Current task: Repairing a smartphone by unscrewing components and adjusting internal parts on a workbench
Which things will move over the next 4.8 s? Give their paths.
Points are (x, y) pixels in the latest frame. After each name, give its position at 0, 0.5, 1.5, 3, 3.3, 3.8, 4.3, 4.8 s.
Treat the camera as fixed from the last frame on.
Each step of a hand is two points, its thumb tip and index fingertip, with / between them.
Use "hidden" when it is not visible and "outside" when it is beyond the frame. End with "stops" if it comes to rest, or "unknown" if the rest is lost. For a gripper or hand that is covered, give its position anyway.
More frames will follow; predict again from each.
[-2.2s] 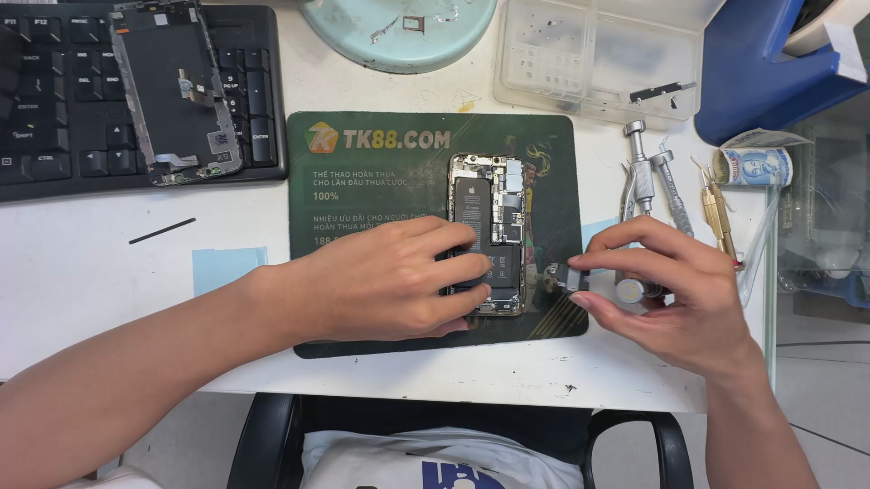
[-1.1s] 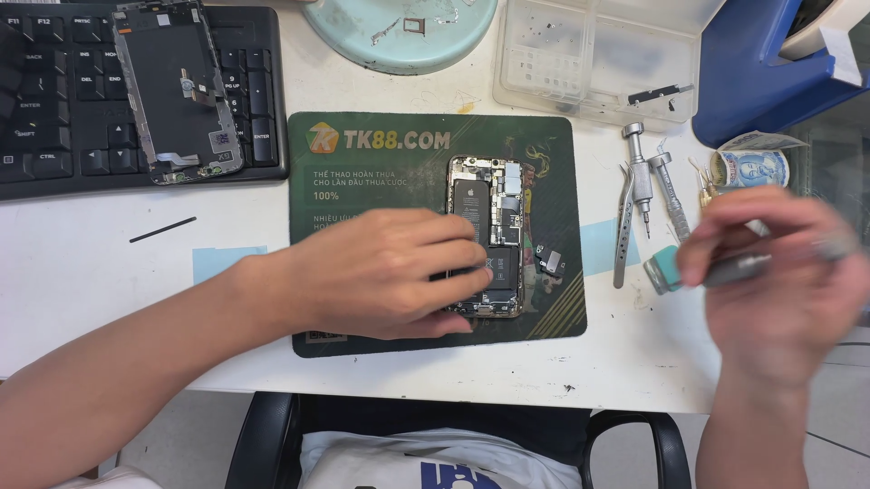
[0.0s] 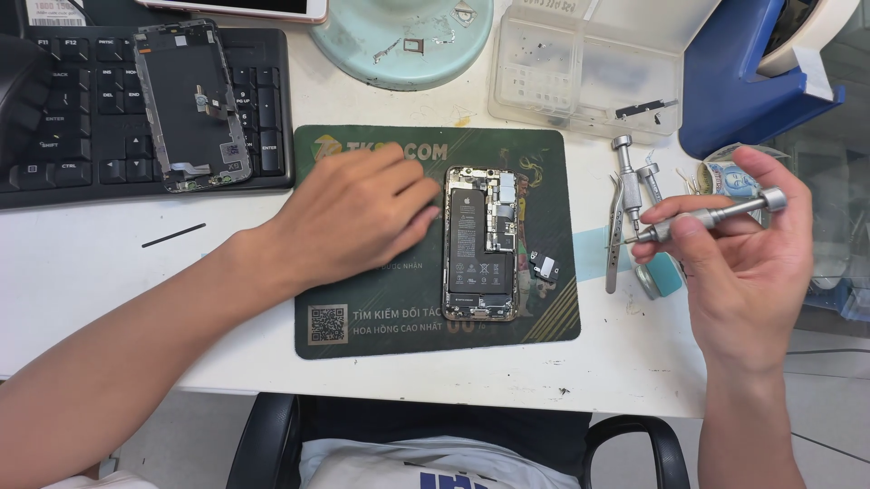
opened smartphone body: (480, 243) (480, 243) (480, 243) (465, 264) stops
thick silver precision screwdriver: (707, 219) (583, 98) (634, 162) (523, 79) (510, 85) (576, 110) (548, 173) (551, 174)
left hand: (433, 204)/(415, 203) (426, 200)/(409, 197) (432, 201)/(473, 194) (455, 263)/(410, 196) (445, 217)/(396, 183) (446, 178)/(446, 149) (479, 225)/(471, 215) (482, 221)/(479, 219)
right hand: (683, 216)/(738, 159) (549, 94)/(604, 68) (600, 172)/(640, 108) (494, 88)/(508, 57) (493, 86)/(491, 72) (547, 95)/(593, 58) (539, 157)/(567, 119) (539, 160)/(569, 120)

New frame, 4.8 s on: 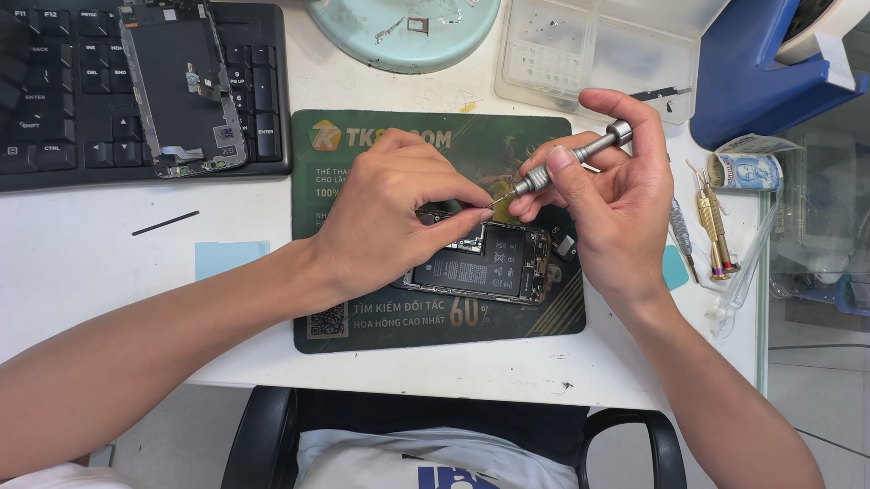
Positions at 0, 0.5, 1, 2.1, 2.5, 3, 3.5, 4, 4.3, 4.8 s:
opened smartphone body: (470, 257) (470, 257) (470, 257) (470, 257) (489, 259) stops
thick silver precision screwdriver: (563, 163) (567, 164) (563, 167) (658, 181) (608, 280) (589, 272) (587, 271) (583, 278) (579, 280) (574, 278)
left hand: (489, 211)/(486, 210) (488, 214)/(495, 205) (490, 213)/(495, 208) (474, 330)/(494, 206) (500, 299)/(502, 221) stops
right hand: (551, 148)/(583, 106) (560, 149)/(590, 107) (554, 152)/(582, 112) (641, 167)/(719, 124) (593, 292)/(629, 290) (578, 285)/(599, 289) (577, 280)/(594, 286) (579, 292)/(560, 277) (585, 280)/(558, 272) (558, 289)/(567, 275)

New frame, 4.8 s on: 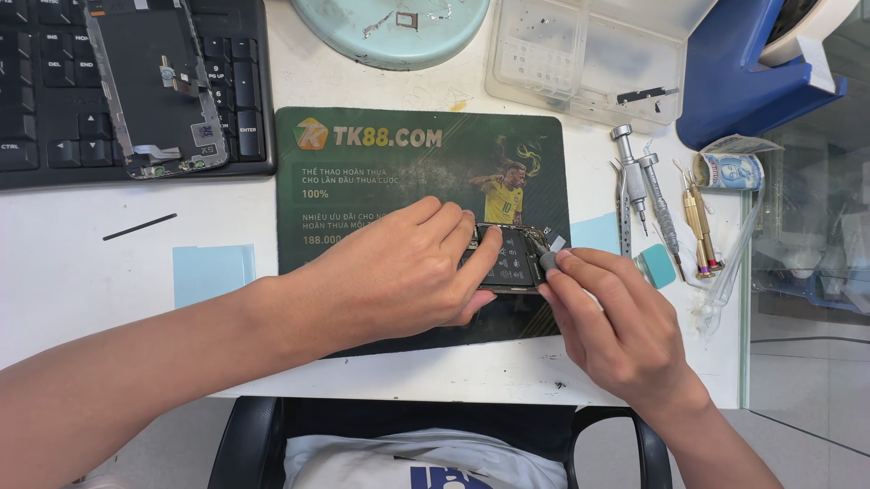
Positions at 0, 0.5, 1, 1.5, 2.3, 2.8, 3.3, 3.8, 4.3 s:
right hand: (548, 288)/(557, 274) (538, 268)/(547, 239) (533, 269)/(550, 242) (529, 264)/(542, 241) (550, 259)/(538, 235) (555, 255)/(533, 235) (552, 253)/(538, 232) (536, 254)/(538, 234) (533, 254)/(542, 241)

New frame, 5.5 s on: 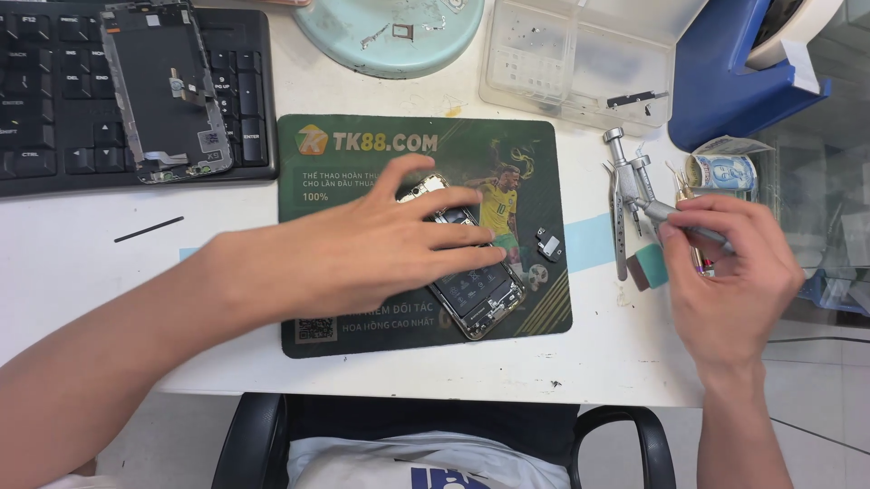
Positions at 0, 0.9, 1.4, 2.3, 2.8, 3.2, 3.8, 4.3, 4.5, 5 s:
opened smartphone body: (459, 257) (456, 230) stops
thick silver precision screwdriver: (680, 221) (662, 207) stops
small black and silver speaker module: (549, 244) (549, 243) (497, 287) (483, 285) stops
left hand: (399, 260)/(504, 249) (439, 304)/(462, 252) (435, 318)/(454, 256) (433, 313)/(450, 259) (436, 314)/(450, 258) (433, 311)/(435, 271) (432, 308)/(434, 282) (436, 307)/(446, 278) (433, 313)/(441, 279) (433, 312)/(439, 280)
right hand: (675, 218)/(674, 218) (550, 253)/(560, 232) (496, 307)/(499, 281) (486, 285)/(484, 280) (491, 285)/(487, 283) (501, 284)/(491, 285) (502, 283)/(490, 280) (490, 290)/(486, 279) (489, 289)/(485, 280) (499, 292)/(499, 286)

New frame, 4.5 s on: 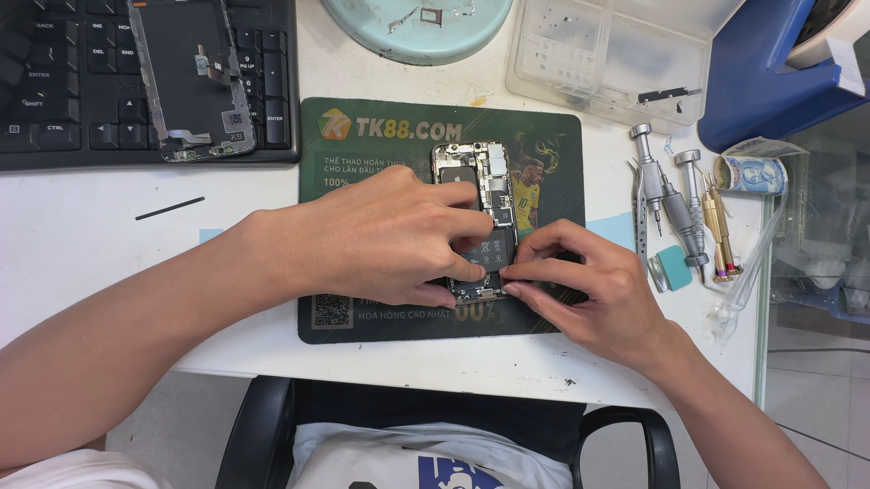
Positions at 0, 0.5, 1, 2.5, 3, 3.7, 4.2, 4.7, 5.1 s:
small black and silver speaker module: (498, 283) (505, 285) (506, 283) (517, 286) (504, 286) stops
left hand: (451, 307)/(460, 272) (451, 306)/(459, 273) (450, 306)/(463, 274) (451, 293)/(444, 280) (452, 283)/(438, 279) (452, 287)/(431, 278) (454, 283)/(438, 279) stops
right hand: (510, 285)/(505, 276) (520, 289)/(520, 282) (505, 297)/(502, 273) (523, 299)/(512, 272) (510, 298)/(511, 285) (519, 290)/(501, 283) stops

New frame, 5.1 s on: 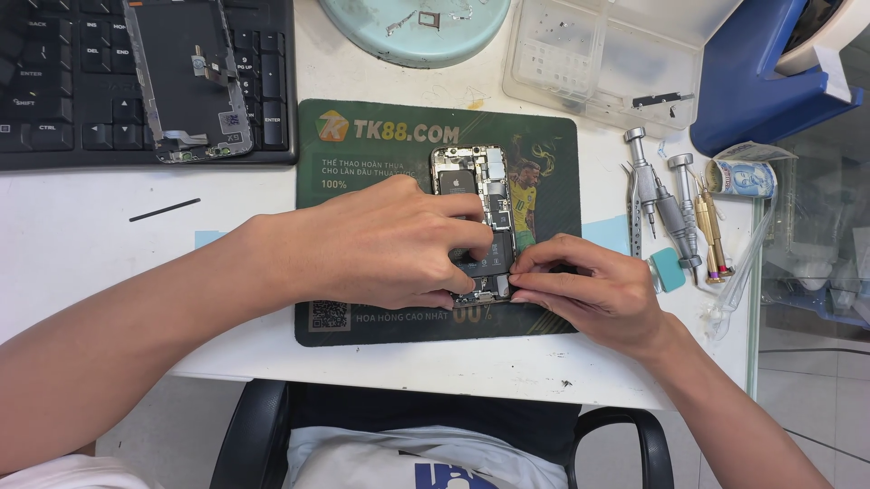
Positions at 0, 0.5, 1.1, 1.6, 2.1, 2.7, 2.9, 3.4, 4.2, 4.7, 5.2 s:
left hand: (452, 279)/(435, 281) (450, 268)/(430, 278) (450, 284)/(430, 279) (451, 281)/(428, 280) (448, 281)/(424, 281) (453, 290)/(430, 283) (454, 292)/(428, 284) (450, 304)/(431, 282) (454, 297)/(435, 286) (455, 296)/(433, 283) (460, 282)/(435, 285)
right hand: (517, 294)/(515, 280) (514, 295)/(513, 287) (519, 303)/(510, 295) (520, 291)/(511, 281) (506, 291)/(514, 290) (506, 293)/(503, 261) (505, 293)/(511, 283) (512, 289)/(516, 281) (504, 285)/(518, 296) (511, 304)/(512, 293) (499, 305)/(497, 281)

